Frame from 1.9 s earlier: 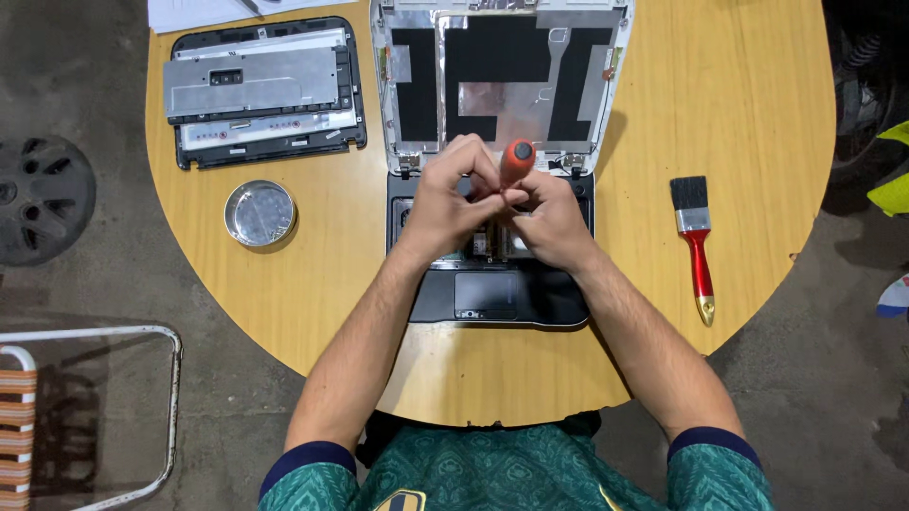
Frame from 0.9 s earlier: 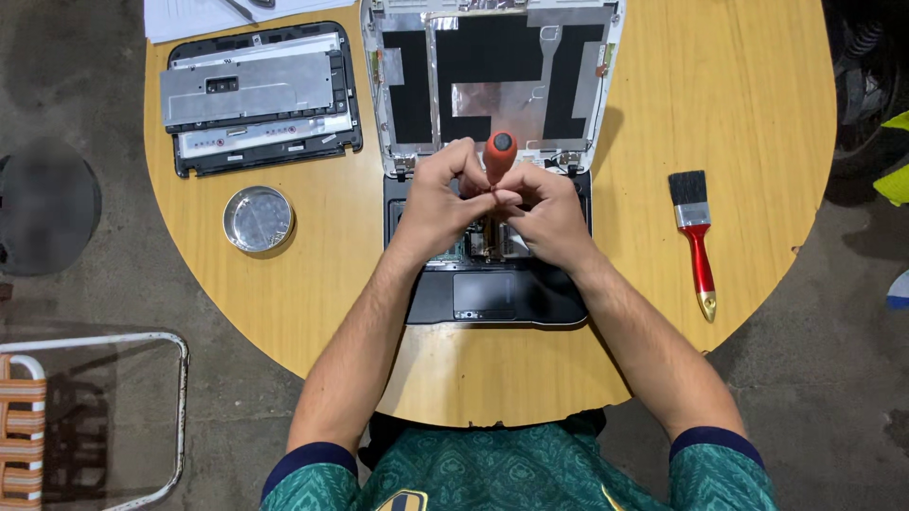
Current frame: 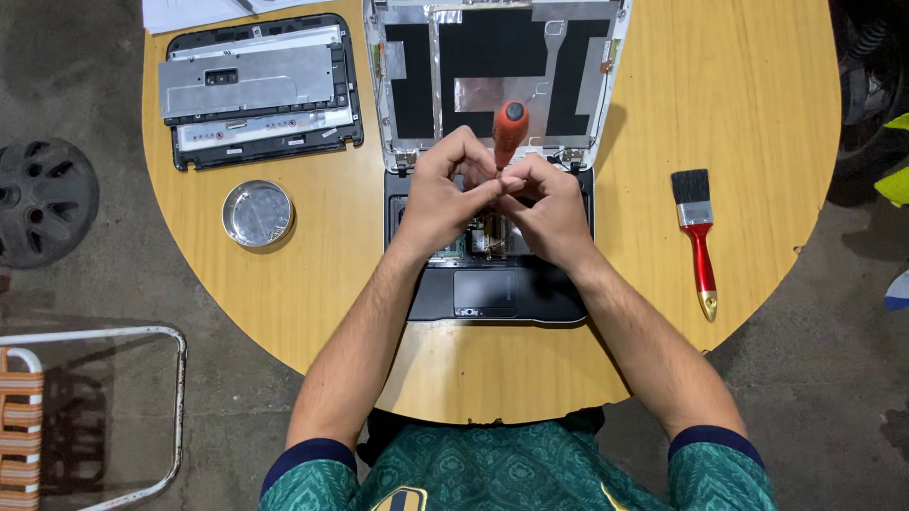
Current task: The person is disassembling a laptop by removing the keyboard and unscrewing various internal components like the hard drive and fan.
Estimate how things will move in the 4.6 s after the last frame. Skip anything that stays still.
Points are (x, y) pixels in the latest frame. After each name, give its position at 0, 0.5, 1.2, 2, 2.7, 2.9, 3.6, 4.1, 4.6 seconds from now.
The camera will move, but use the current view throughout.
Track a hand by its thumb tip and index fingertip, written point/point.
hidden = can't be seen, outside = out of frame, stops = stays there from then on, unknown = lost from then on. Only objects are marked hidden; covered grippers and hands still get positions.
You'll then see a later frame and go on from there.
long screwdriver with orange-red handle: (507, 143) (565, 97) (600, 90) (558, 119) (566, 149) (569, 150) (743, 98) (696, 128) (687, 125)
left hand: (512, 178)/(497, 168) (475, 158)/(474, 154) (487, 216)/(487, 206) (322, 250)/(317, 245) (246, 234)/(239, 234) (245, 232)/(238, 233) (369, 272)/(365, 270) (509, 224)/(520, 216) (653, 155)/(670, 108)
right hand: (494, 191)/(499, 185) (508, 171)/(504, 159) (527, 161)/(533, 144) (495, 197)/(499, 181) (516, 191)/(528, 182) (521, 190)/(531, 181) (634, 151)/(648, 149) (609, 173)/(627, 164) (618, 185)/(627, 179)

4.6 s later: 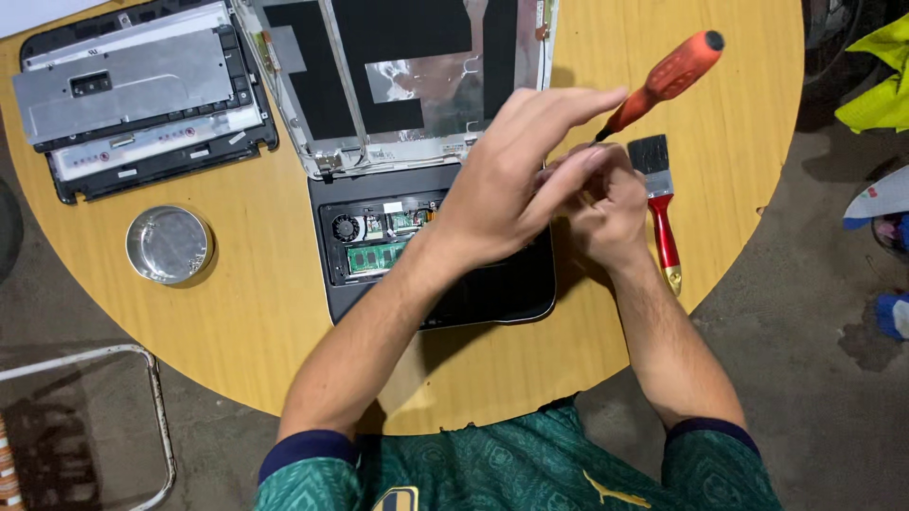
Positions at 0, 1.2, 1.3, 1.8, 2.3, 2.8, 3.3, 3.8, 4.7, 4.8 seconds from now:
long screwdriver with orange-red handle: (633, 108) (580, 150) (571, 152) (589, 167) (589, 174) (606, 169) (610, 109) (662, 88) (645, 108) (638, 109)
left hand: (596, 155)/(610, 98) (567, 186)/(561, 181) (561, 192)/(552, 182) (566, 200)/(552, 190) (579, 207)/(576, 199) (587, 211)/(577, 201) (580, 174)/(573, 158) (544, 153)/(552, 143) (573, 159)/(589, 144) (576, 159)/(593, 145)
right hand: (567, 173)/(575, 167) (543, 194)/(545, 192) (533, 206)/(545, 195) (532, 189)/(541, 205) (536, 201)/(542, 207) (534, 212)/(539, 212) (551, 178)/(559, 168) (568, 167)/(570, 140) (566, 173)/(567, 158) (566, 175)/(567, 160)

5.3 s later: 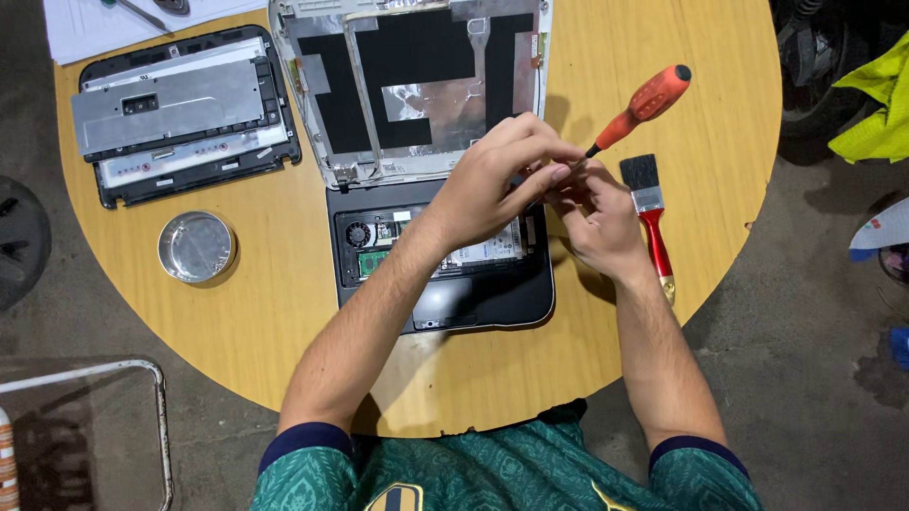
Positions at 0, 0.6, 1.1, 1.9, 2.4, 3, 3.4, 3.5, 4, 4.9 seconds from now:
long screwdriver with orange-red handle: (614, 132) (618, 133) (600, 155) (584, 142) (596, 143) (668, 133) (594, 137) (566, 135) (451, 163) (624, 163)
left hand: (566, 166)/(580, 158) (568, 167)/(584, 157) (576, 180)/(573, 178) (573, 175)/(584, 163) (576, 186)/(570, 164) (497, 268)/(491, 245) (441, 261)/(427, 247) (408, 260)/(400, 251) (184, 271)/(175, 270) (237, 277)/(236, 278)
right hand: (560, 189)/(556, 181) (566, 190)/(561, 181) (548, 199)/(557, 184) (552, 189)/(550, 182) (548, 191)/(554, 193) (575, 192)/(581, 181) (512, 208)/(520, 194) (491, 211)/(498, 195) (418, 235)/(414, 222) (547, 205)/(566, 202)

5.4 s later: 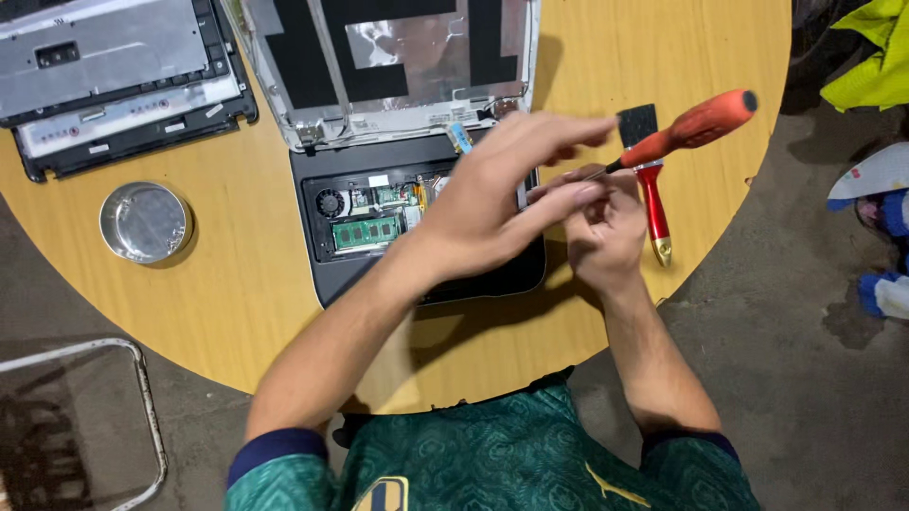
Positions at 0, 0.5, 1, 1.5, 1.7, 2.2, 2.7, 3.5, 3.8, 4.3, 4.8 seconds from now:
long screwdriver with orange-red handle: (643, 152) (628, 154) (624, 159) (608, 172) (592, 185) (629, 196) (611, 209) (603, 204) (616, 171) (719, 152) (614, 146)
left hand: (584, 195)/(600, 137) (606, 168)/(632, 137) (604, 176)/(630, 147) (602, 187)/(612, 168) (609, 198)/(581, 180) (587, 214)/(579, 199) (583, 226)/(564, 207) (587, 226)/(560, 207) (589, 214)/(592, 193) (517, 234)/(522, 199) (412, 274)/(408, 258)
right hand: (567, 195)/(573, 181) (559, 200)/(572, 193) (557, 201)/(577, 205) (563, 211)/(577, 228) (546, 214)/(549, 222) (552, 202)/(553, 211) (548, 217)/(570, 208) (537, 210)/(563, 213) (561, 198)/(560, 205) (616, 190)/(609, 179) (535, 197)/(530, 187)

